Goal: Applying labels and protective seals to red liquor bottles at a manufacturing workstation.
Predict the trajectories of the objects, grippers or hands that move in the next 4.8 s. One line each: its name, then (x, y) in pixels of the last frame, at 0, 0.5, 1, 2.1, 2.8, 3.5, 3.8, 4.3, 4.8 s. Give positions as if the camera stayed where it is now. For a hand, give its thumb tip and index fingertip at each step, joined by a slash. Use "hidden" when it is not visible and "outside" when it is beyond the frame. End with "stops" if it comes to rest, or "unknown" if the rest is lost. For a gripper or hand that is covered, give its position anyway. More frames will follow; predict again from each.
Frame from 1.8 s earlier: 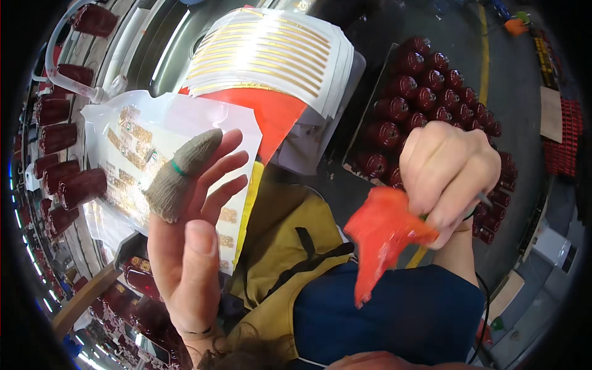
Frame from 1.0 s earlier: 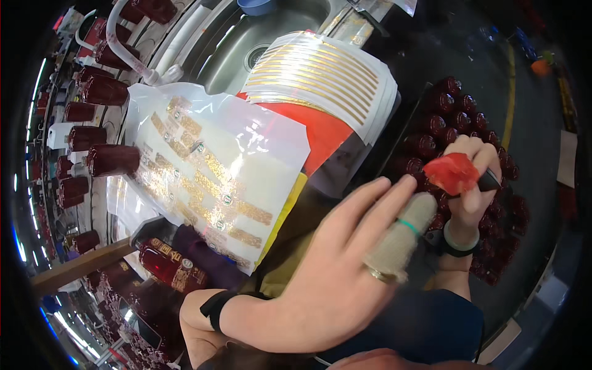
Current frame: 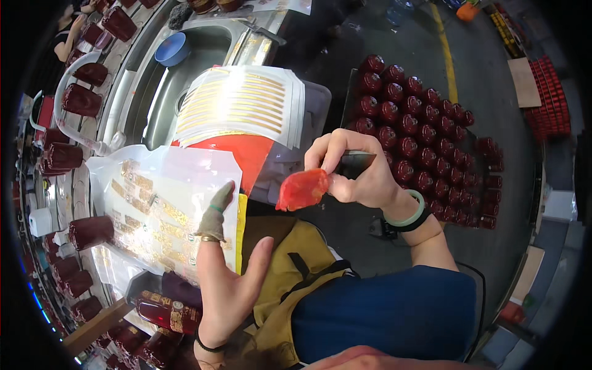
piece of red tomato: (302, 189) (295, 223) (298, 182) (353, 365) (354, 343) (304, 151) (295, 141) (332, 307) (332, 321)
dark flat scraper: (355, 164) (352, 184) (340, 160) hidden hidden (323, 183) (319, 181) (353, 213) (362, 216)
left hand: (265, 243)/(227, 194) (265, 248)/(226, 201) (257, 247)/(214, 199) (232, 252)/(189, 203) (222, 252)/(178, 201) (225, 255)/(179, 205) (227, 255)/(179, 205) (220, 259)/(172, 207) (222, 262)/(173, 213)
right hand: (326, 183)/(326, 176) (316, 208)/(323, 206) (313, 178)/(317, 168) (439, 359)/(421, 348) (435, 326)/(422, 311) (326, 144)/(324, 144) (317, 136)/(301, 129) (357, 284)/(351, 248) (370, 300)/(361, 270)

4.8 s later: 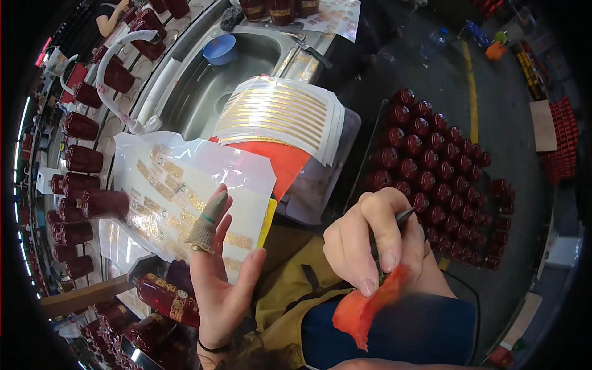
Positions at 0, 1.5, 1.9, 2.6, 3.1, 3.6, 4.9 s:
piece of red tomato: (365, 307) (387, 350) (386, 348) (368, 351) (352, 363) (369, 360) hidden
dark flat scraper: (402, 217) (403, 270) (401, 271) hidden hidden hidden (328, 214)
right hand: (400, 290)/(396, 262) (377, 362)/(404, 325) (388, 353)/(393, 325) (404, 349)/(396, 342) (393, 351)/(390, 354) (395, 335)/(400, 344) (333, 203)/(330, 196)

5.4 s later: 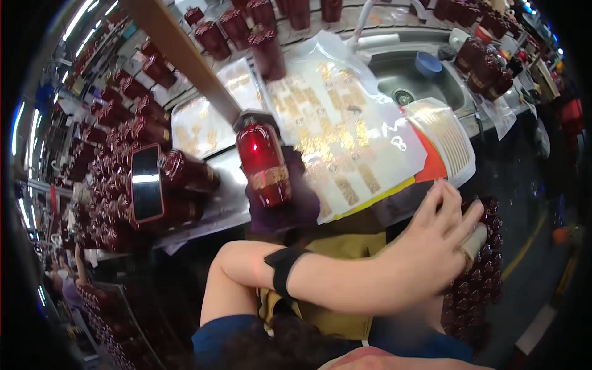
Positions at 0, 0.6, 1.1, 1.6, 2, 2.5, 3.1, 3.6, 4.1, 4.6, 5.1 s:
dark flat scraper: (414, 204) (378, 174) (263, 172) hidden hidden hidden (276, 212) (285, 198) (293, 184) (262, 186) (275, 139)
left hand: (444, 271)/(471, 235) (253, 223)/(222, 197) (290, 196)/(247, 166) (286, 200)/(247, 168) (282, 198)/(249, 163) (280, 202)/(249, 167) (275, 207)/(255, 181) (276, 203)/(253, 175) (278, 208)/(270, 195) (283, 199)/(239, 170) (282, 204)/(258, 177)
right hand: (430, 195)/(433, 181) (365, 158)/(359, 145) (287, 182)/(273, 166) (275, 199)/(263, 195) (277, 196)/(267, 196) (285, 197)/(270, 199) (298, 212)/(284, 207) (288, 220)/(274, 214) (296, 175)/(305, 167) (282, 198)/(270, 191) (285, 146)/(278, 140)

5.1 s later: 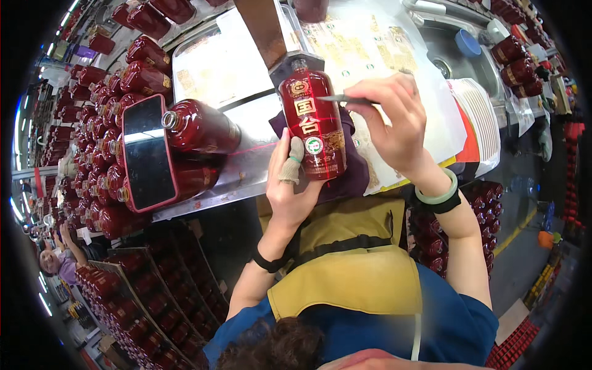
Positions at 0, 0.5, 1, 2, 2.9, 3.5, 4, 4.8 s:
dark flat scraper: (342, 99) (321, 149) (331, 134) (323, 62) (401, 131) (376, 165) (387, 143) (354, 101)
small square gold decal: hidden hidden hidden hidden hidden hidden (301, 105) (321, 111)
left hand: (322, 172)/(302, 140) (322, 173)/(292, 136) (320, 170)/(287, 131) (322, 171)/(284, 130) (253, 91)/(242, 77) (256, 94)/(257, 74) (297, 119)/(265, 81) (308, 106)/(287, 86)
right hand: (351, 109)/(350, 101) (342, 162)/(334, 161) (351, 151)/(341, 150) (327, 81)/(324, 72) (373, 134)/(381, 114) (349, 169)/(357, 152) (357, 143)/(365, 130) (323, 112)/(329, 84)

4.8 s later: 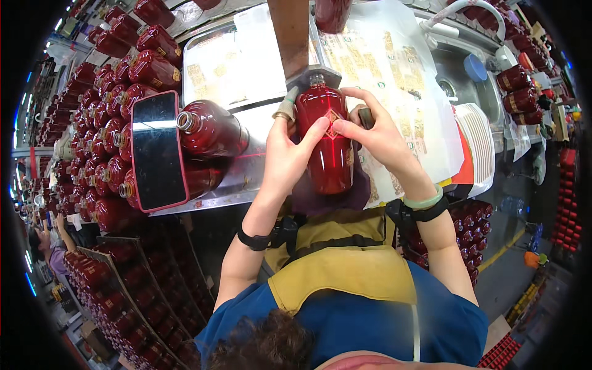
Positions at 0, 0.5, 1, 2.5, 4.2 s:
dark flat scraper: (365, 117) (363, 119) (365, 119) (365, 121) (347, 167)
left hand: (321, 118)/(300, 93) (321, 128)/(295, 99) (315, 125)/(298, 100) (314, 125)/(296, 100) (320, 130)/(299, 102)
right hand: (335, 125)/(342, 97) (332, 126)/(340, 98) (334, 123)/(341, 96) (331, 127)/(340, 98) (347, 157)/(349, 144)

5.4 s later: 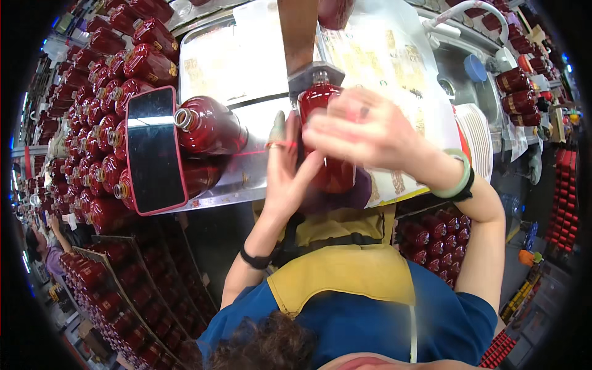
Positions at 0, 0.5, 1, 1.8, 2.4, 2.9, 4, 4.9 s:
dark flat scraper: hidden (335, 129) hidden hidden hidden hidden outside (363, 130)
red bottle with gold labels: (327, 139) (328, 137) (332, 125) (468, 164) (528, 124) stops
plain red bottle: (335, 13) (335, 13) (335, 13) (335, 13) (335, 13) (335, 13) outside (328, 145)
left hand: (315, 154)/(283, 114) (245, 154)/(278, 118) (233, 140)/(274, 115) (436, 201)/(453, 117) (361, 121)/(357, 89) (356, 120)/(355, 97) (326, 146)/(312, 109) (319, 130)/(319, 117)
right hand: (339, 143)/(318, 133) (359, 126)/(345, 119) (314, 154)/(316, 151) (487, 163)/(488, 156) (537, 122)/(537, 122) (534, 85)/(537, 88) outside (343, 138)/(351, 98)

